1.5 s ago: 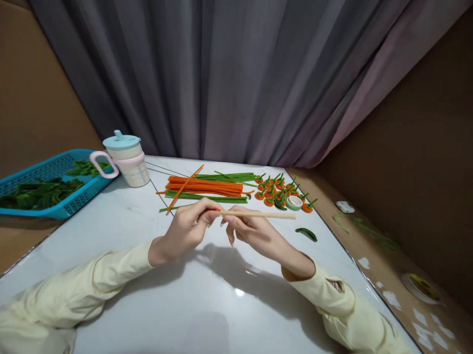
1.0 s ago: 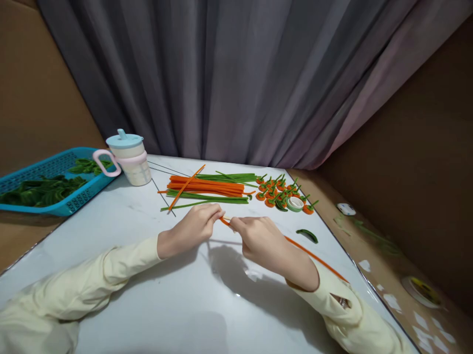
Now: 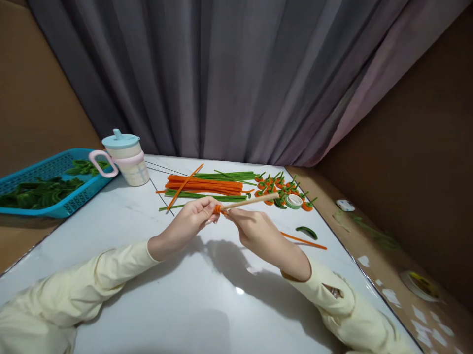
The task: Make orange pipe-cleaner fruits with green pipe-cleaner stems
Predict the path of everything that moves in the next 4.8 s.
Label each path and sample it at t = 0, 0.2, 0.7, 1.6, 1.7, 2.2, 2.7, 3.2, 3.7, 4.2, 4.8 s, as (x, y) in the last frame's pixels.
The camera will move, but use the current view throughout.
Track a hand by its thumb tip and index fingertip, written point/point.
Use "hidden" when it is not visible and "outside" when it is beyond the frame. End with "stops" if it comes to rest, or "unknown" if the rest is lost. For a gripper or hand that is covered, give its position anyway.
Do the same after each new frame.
wooden stick: (245, 203) (240, 193) (243, 202) (251, 220) (245, 205) (231, 214) (234, 221) stops
orange pipe cleaner: (287, 235) (286, 234) (298, 235) (219, 213) (220, 208) (259, 259) (262, 268) stops
green pipe-cleaner leaf: (307, 232) (307, 232) (307, 232) (307, 232) (307, 232) (304, 235) (294, 227) (297, 227) (290, 227) (291, 230) (290, 231)
left hand: (221, 199)/(221, 215) (219, 195)/(218, 210) (218, 215)/(224, 226) (219, 204)/(222, 214) (218, 197)/(218, 208) (220, 229)/(214, 227) (219, 233)/(214, 231) stops
right hand: (242, 223)/(227, 223) (247, 225)/(232, 227) (246, 229)/(236, 232) (226, 216)/(229, 229) (231, 213)/(231, 222) (308, 233)/(309, 236) (299, 229)/(291, 226) (298, 226)/(302, 218) (292, 229)/(293, 224) (289, 228)/(288, 228) (297, 224)/(295, 218)

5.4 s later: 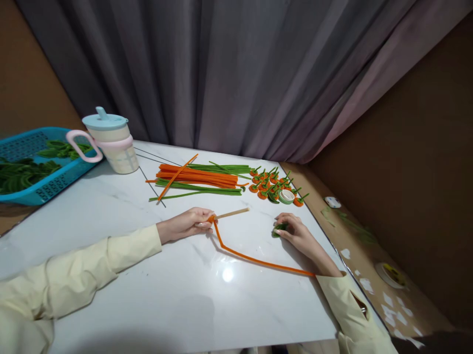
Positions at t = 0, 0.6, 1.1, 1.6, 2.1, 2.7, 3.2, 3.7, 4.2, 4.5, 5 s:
wooden stick: (230, 214) (230, 214) (229, 214) (229, 213) (229, 215) (231, 216) (229, 216) (231, 216) (228, 174) (224, 178) (242, 221)
orange pipe cleaner: (253, 260) (252, 260) (253, 263) (254, 263) (253, 264) (246, 265) (241, 262) (240, 255) (250, 234) (208, 188) (216, 204)
green pipe-cleaner leaf: (279, 229) (279, 228) (279, 230) (278, 213) stops
left hand: (215, 225)/(207, 224) (216, 220)/(208, 223) (215, 224)/(206, 224) (216, 223)/(206, 224) (216, 225)/(209, 224) (214, 228)/(205, 224) (215, 225)/(208, 224) (219, 218)/(209, 221) (200, 172)/(202, 184) (197, 182)/(210, 181) (205, 194)/(206, 210)
right hand: (276, 228)/(277, 226) (284, 218)/(286, 223) (269, 227)/(277, 233) (284, 212)/(288, 221) (272, 208)/(273, 203) (237, 187)/(239, 183) (234, 191)/(234, 186) unknown

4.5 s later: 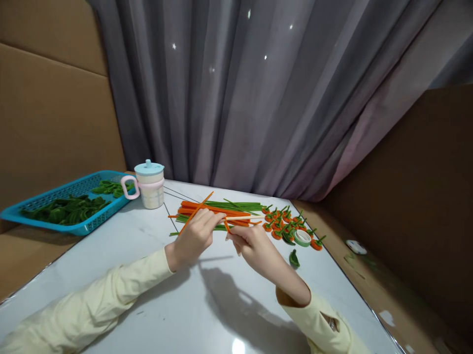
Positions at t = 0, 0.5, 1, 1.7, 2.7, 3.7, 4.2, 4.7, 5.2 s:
wooden stick: (240, 218) (259, 263) (256, 225) hidden (258, 227) (240, 249) (233, 258) (242, 265) (243, 270)
orange pipe cleaner: (227, 227) (235, 244) (291, 272) (287, 268) (227, 224) (282, 253) (272, 232) (225, 248) (225, 253)
left hand: (217, 222)/(228, 221) (227, 234)/(226, 249) (224, 218)/(230, 226) (211, 232)/(227, 236) (227, 213)/(232, 220) (210, 224)/(223, 226) (200, 240)/(216, 250) (226, 248)/(225, 253) (229, 256)/(227, 258)
right hand: (233, 236)/(236, 252) (255, 235)/(240, 244) (241, 236)/(225, 239) (239, 240)/(231, 241) (232, 223)/(232, 234) (237, 231)/(228, 233) (233, 244)/(224, 254) (229, 250)/(230, 260) (227, 258)/(229, 264)

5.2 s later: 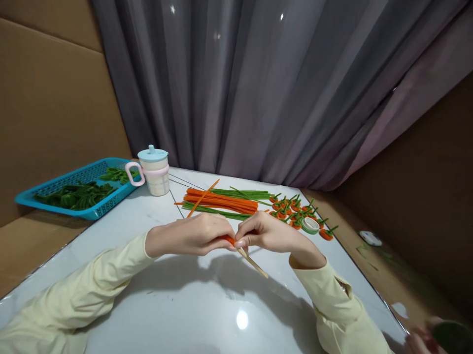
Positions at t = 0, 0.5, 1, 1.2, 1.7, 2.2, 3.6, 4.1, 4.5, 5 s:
wooden stick: (250, 260) (250, 261) (255, 263) (257, 264) (255, 262) (253, 258) hidden (266, 225) (254, 207) (238, 216)
orange pipe cleaner: (231, 241) (231, 242) (233, 245) (234, 245) (234, 246) (234, 246) (317, 237) (238, 217) (265, 259) (310, 231)
left hand: (235, 244)/(233, 246) (234, 244)/(232, 248) (234, 247)/(233, 251) (233, 246)/(234, 250) (232, 246)/(232, 252) (234, 247)/(229, 253) (233, 217)/(235, 221) (238, 217)/(236, 228) (222, 210)/(243, 205) (229, 215)/(236, 219)
right hand: (233, 247)/(235, 253) (233, 247)/(235, 251) (236, 249)/(237, 254) (237, 247)/(238, 254) (237, 247)/(241, 256) (241, 246)/(242, 259) (256, 232)/(242, 234) (245, 219)/(246, 233) (237, 211)/(233, 222) (260, 226)/(242, 226)

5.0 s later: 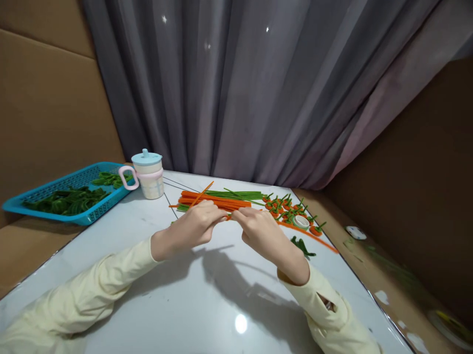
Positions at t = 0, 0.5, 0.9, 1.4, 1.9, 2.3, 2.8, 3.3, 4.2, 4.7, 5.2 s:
wooden stick: (230, 216) (236, 229) (249, 244) (254, 220) (256, 231) (258, 241) (239, 204) (259, 233) (255, 224) (237, 211) (256, 225)
orange pipe cleaner: (296, 228) (230, 226) (234, 235) (254, 262) (284, 230) (234, 232) (230, 214) (234, 225) (232, 219) (228, 214) (235, 222)
left hand: (222, 216)/(228, 219) (224, 225)/(231, 224) (234, 238)/(228, 240) (225, 217)/(225, 223) (226, 223)/(219, 230) (232, 229)/(228, 240) (220, 213)/(216, 219) (228, 223)/(224, 234) (226, 216)/(219, 231) (222, 217)/(216, 225) (229, 219)/(220, 237)
right hand: (251, 225)/(234, 226) (238, 224)/(238, 236) (239, 234)/(241, 248) (233, 218)/(232, 231) (252, 234)/(237, 238) (237, 228)/(236, 241) (237, 227)/(234, 239) (235, 225)/(237, 239) (236, 218)/(236, 225) (246, 230)/(236, 235) (237, 221)/(237, 230)

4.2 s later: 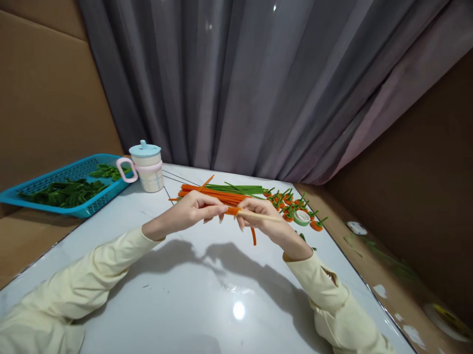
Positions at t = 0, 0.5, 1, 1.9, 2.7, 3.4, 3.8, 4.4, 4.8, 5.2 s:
wooden stick: (257, 216) (238, 203) (258, 217) (257, 224) (252, 211) (247, 200) (228, 210) (252, 206) (248, 196) (244, 195)
orange pipe cleaner: (234, 211) (229, 206) (237, 214) (235, 220) (228, 217) (232, 201) (227, 208) (233, 207) (232, 199) (230, 199)
left hand: (227, 207)/(220, 223) (223, 209)/(217, 217) (230, 210)/(220, 228) (231, 215)/(218, 230) (223, 217)/(211, 229) (223, 202)/(219, 213) (221, 209)/(215, 219) (225, 207)/(213, 221) (225, 199)/(219, 212) (221, 204)/(216, 212)
right hand: (237, 210)/(238, 217) (247, 223)/(237, 228) (238, 213)/(239, 222) (241, 217)/(241, 224) (254, 224)/(239, 227) (236, 202)/(239, 215) (241, 218)/(237, 221) (244, 205)/(242, 213) (239, 199)/(239, 205) (237, 199)/(233, 208)

